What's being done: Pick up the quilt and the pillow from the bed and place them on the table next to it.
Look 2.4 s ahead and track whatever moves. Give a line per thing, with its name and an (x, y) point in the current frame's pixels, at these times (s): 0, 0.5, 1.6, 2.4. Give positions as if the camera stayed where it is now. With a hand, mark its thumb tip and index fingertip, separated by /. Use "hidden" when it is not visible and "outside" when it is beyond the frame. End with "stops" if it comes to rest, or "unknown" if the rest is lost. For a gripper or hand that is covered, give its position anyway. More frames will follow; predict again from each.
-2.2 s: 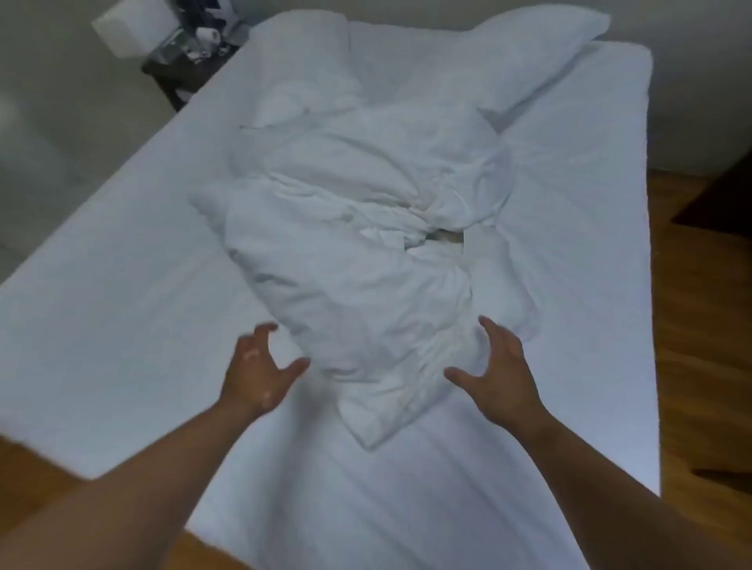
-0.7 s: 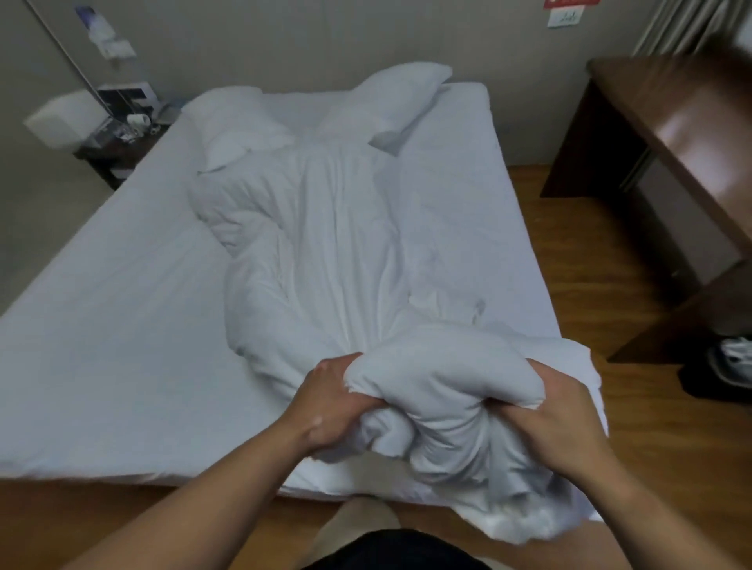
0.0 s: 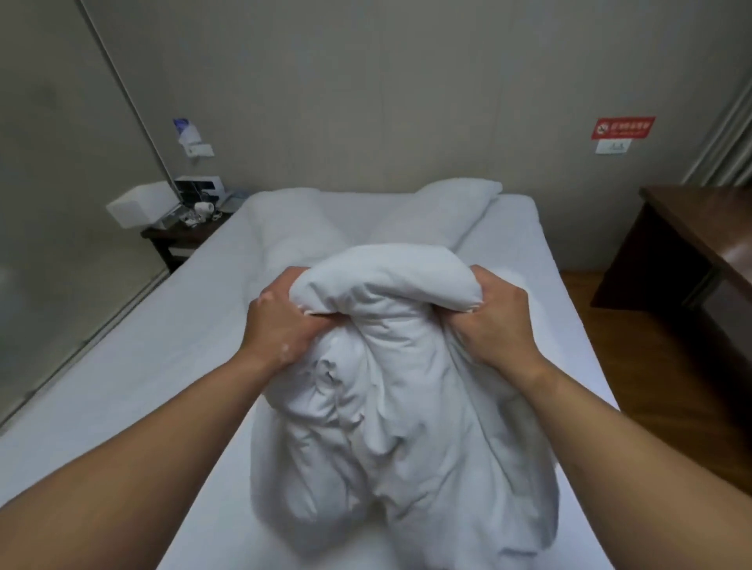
white quilt: (394, 388) (331, 307) (359, 333) (393, 420)
left hand: (348, 310)/(319, 278) (325, 289)/(311, 265) (308, 342)/(288, 341) (321, 430)/(305, 446)
right hand: (442, 302)/(450, 290) (348, 303)/(376, 270) (413, 345)/(421, 349) (471, 429)/(486, 435)

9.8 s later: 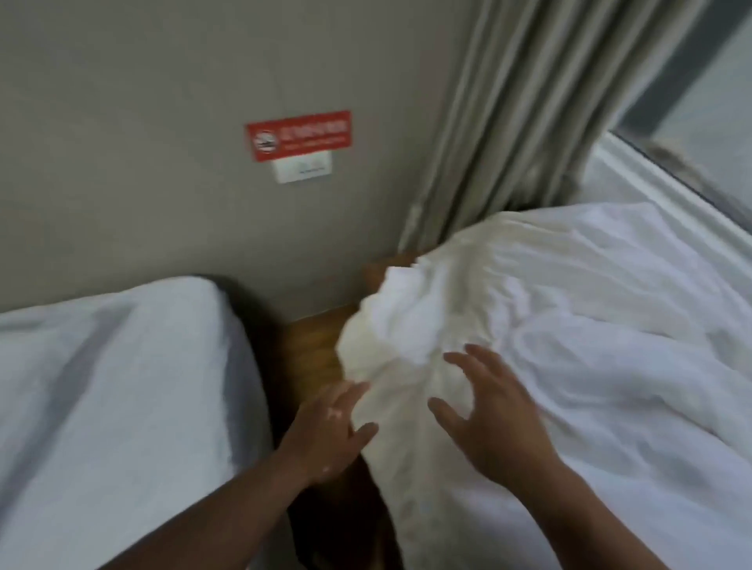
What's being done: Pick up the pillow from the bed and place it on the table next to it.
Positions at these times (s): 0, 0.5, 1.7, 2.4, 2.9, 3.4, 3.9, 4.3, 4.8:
white pillow: hidden outside outside outside outside (515, 266) outside (726, 413) (712, 388)
left hand: (376, 424)/(366, 381) outside outside outside outside (242, 228)/(222, 203) (577, 215)/(570, 178) (581, 239)/(520, 197) (517, 250)/(489, 211)
right hand: (433, 400)/(449, 355) (236, 407)/(240, 390) outside outside (187, 260)/(183, 198) outside outside outside outside

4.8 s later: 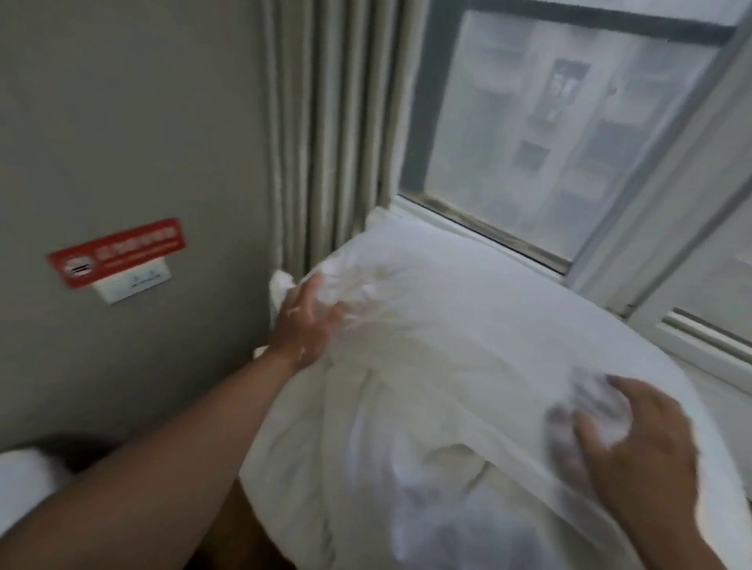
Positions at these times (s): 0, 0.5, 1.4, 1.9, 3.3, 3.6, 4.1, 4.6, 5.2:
white pillow: hidden hidden hidden hidden hidden hidden hidden outside (507, 371)
left hand: (345, 302)/(318, 277) outside unknown
right hand: (583, 418)/(603, 393) (77, 550)/(82, 548) outside unknown

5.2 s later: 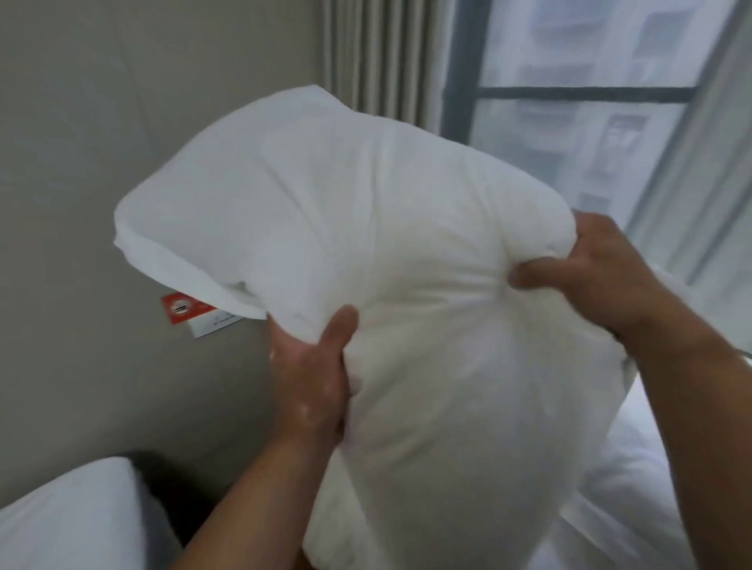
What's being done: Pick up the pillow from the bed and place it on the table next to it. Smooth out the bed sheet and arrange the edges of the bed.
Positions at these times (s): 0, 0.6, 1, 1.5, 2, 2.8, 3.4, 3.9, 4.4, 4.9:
white pillow: (411, 306) (623, 322) (566, 282) (522, 287) (529, 294) (529, 294) hidden hidden hidden hidden
white bed sheet: (76, 523) (76, 523) (76, 523) (76, 523) (76, 523) (76, 523) (76, 523) (76, 523) outside outside
left hand: (353, 310)/(301, 279) (595, 333)/(519, 291) (435, 280)/(442, 211) (450, 290)/(443, 251) (402, 393)/(386, 370) (433, 556)/(424, 501) outside outside outside outside
right hand: (508, 288)/(516, 253) (685, 307)/(684, 280) (640, 422)/(660, 330) (611, 399)/(632, 337) (489, 455)/(488, 422) outside outside outside outside (96, 541)/(90, 540)

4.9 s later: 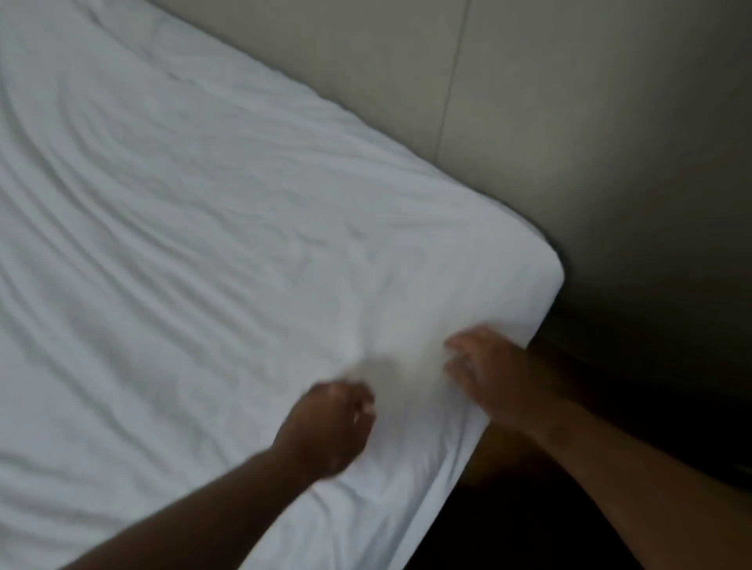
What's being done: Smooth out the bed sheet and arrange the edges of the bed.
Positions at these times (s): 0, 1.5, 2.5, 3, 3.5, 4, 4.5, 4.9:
white bed sheet: (235, 294) (364, 209) (144, 399) (56, 543) outside outside outside outside
left hand: (369, 408)/(366, 410) (505, 231)/(504, 202) outside/(207, 548) outside outside outside outside outside
right hand: (450, 362)/(448, 344) (565, 260)/(547, 281) (336, 544)/(387, 499) outside outside outside outside outside

